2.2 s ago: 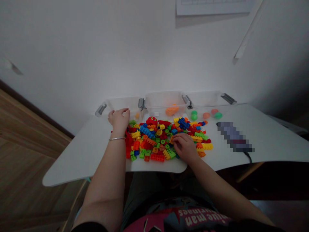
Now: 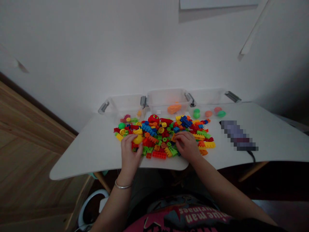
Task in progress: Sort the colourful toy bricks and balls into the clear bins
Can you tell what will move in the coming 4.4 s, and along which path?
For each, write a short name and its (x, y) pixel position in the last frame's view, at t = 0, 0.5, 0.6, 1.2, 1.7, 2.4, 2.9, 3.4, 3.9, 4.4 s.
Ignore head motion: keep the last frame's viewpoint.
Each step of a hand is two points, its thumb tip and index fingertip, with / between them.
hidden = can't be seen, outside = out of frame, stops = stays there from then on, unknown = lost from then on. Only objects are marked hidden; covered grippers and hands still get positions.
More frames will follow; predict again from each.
yellow egg-shaped ball: (138, 139) (163, 145) (165, 145) (216, 105) (208, 102) (211, 120) stops
left hand: (140, 143)/(137, 136) (162, 149)/(163, 143) (163, 149)/(164, 143) (156, 147)/(153, 135) (157, 147)/(151, 134) (157, 147)/(150, 135) (157, 148)/(152, 135) (134, 140)/(128, 129) (123, 127)/(119, 126) (125, 125)/(118, 126)
right hand: (177, 140)/(174, 140) (170, 145)/(169, 138) (167, 149)/(166, 139) (212, 110)/(218, 100) (207, 103)/(210, 101) (174, 154)/(173, 141) (170, 154)/(169, 142) (169, 159)/(169, 146) stops

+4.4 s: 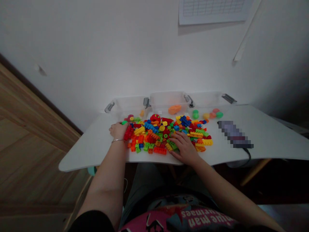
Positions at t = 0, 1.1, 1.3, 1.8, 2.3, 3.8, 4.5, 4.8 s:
green egg-shaped ball: (124, 123) (135, 127) (136, 129) (165, 143) (172, 145) (202, 105) (197, 114) (197, 114)
left hand: (129, 122)/(123, 124) (135, 126)/(134, 128) (136, 128)/(135, 128) (167, 146)/(163, 139) (170, 147)/(169, 138) stops
right hand: (170, 151)/(169, 140) (171, 150)/(169, 140) (171, 150)/(169, 140) (171, 151)/(168, 138) (172, 148)/(168, 140) (199, 109)/(204, 102) (204, 104)/(203, 102) (187, 107)/(184, 104)

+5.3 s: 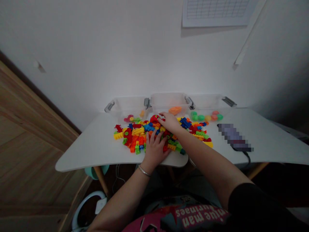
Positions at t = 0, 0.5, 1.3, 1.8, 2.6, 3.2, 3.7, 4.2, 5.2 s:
round red patterned toy: (156, 120) (156, 119) (163, 115) (199, 97) (201, 112) (210, 108) stops
left hand: (170, 149)/(167, 138) (170, 148)/(167, 139) (169, 148)/(168, 139) (169, 148)/(167, 138) (168, 148)/(167, 138) (169, 148)/(167, 137) (169, 147)/(166, 133) (166, 144)/(167, 134) (156, 129)/(154, 122)
right hand: (157, 119)/(158, 114) (154, 121)/(159, 117) (161, 119)/(165, 111) (195, 103)/(207, 92) (198, 109)/(197, 108) (202, 105)/(200, 101) (174, 142)/(171, 135) (172, 143)/(171, 137) (169, 148)/(169, 142)

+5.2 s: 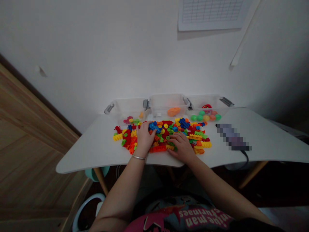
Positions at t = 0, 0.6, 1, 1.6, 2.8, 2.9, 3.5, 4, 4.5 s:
blue wheeled toy brick: (154, 127) (153, 128) (156, 128) (156, 126) (134, 101) (131, 101) (140, 108) (142, 116) (142, 116)
left hand: (155, 130)/(153, 122) (154, 130)/(151, 124) (156, 129)/(153, 121) (155, 125)/(150, 119) (134, 106)/(128, 100) (132, 105)/(127, 99) (138, 112)/(137, 105) (153, 126)/(153, 120) (154, 132)/(150, 121)

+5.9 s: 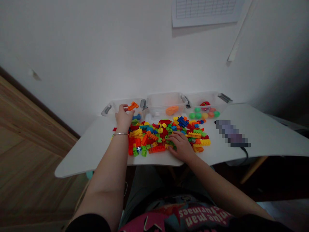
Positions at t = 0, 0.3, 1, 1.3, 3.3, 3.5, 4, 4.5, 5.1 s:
orange toy brick: (132, 106) (134, 110) (138, 117) stops
orange toy brick: (152, 137) (152, 137) (152, 137) (152, 137) (120, 107) (124, 106) (133, 118) stops
left hand: (133, 111)/(127, 106) (136, 111)/(133, 108) (148, 126)/(148, 120) (151, 137)/(152, 127) (124, 109)/(121, 106) (126, 110)/(123, 108) (124, 112)/(126, 109) (131, 138)/(125, 132) (126, 138)/(127, 135)

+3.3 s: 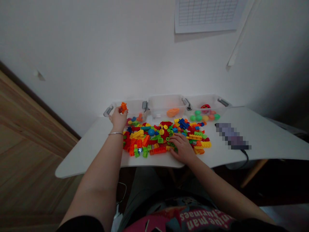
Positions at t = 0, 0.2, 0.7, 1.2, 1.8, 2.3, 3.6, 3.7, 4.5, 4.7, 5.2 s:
orange toy brick: (124, 108) (127, 107) (135, 119) stops
long red chassis brick: (127, 140) (127, 140) (127, 140) (127, 140) (128, 137) (152, 133) (160, 128) (163, 128) (170, 129) (170, 128) (163, 131)
left hand: (127, 110)/(124, 107) (128, 111)/(126, 109) (127, 113)/(128, 110) (132, 139)/(127, 132) (128, 138)/(129, 136) (149, 137)/(151, 135) (154, 126)/(155, 124) (153, 128)/(155, 124) (158, 125)/(159, 121) (158, 123)/(158, 117) (155, 128)/(154, 126)
right hand: (171, 148)/(168, 143) (171, 148)/(168, 143) (171, 148)/(168, 143) (171, 148)/(168, 143) (171, 148)/(168, 143) (170, 146)/(168, 138) (166, 137)/(158, 132) (167, 135)/(162, 129) (169, 134)/(175, 126) (169, 134)/(175, 126) (169, 139)/(171, 126)

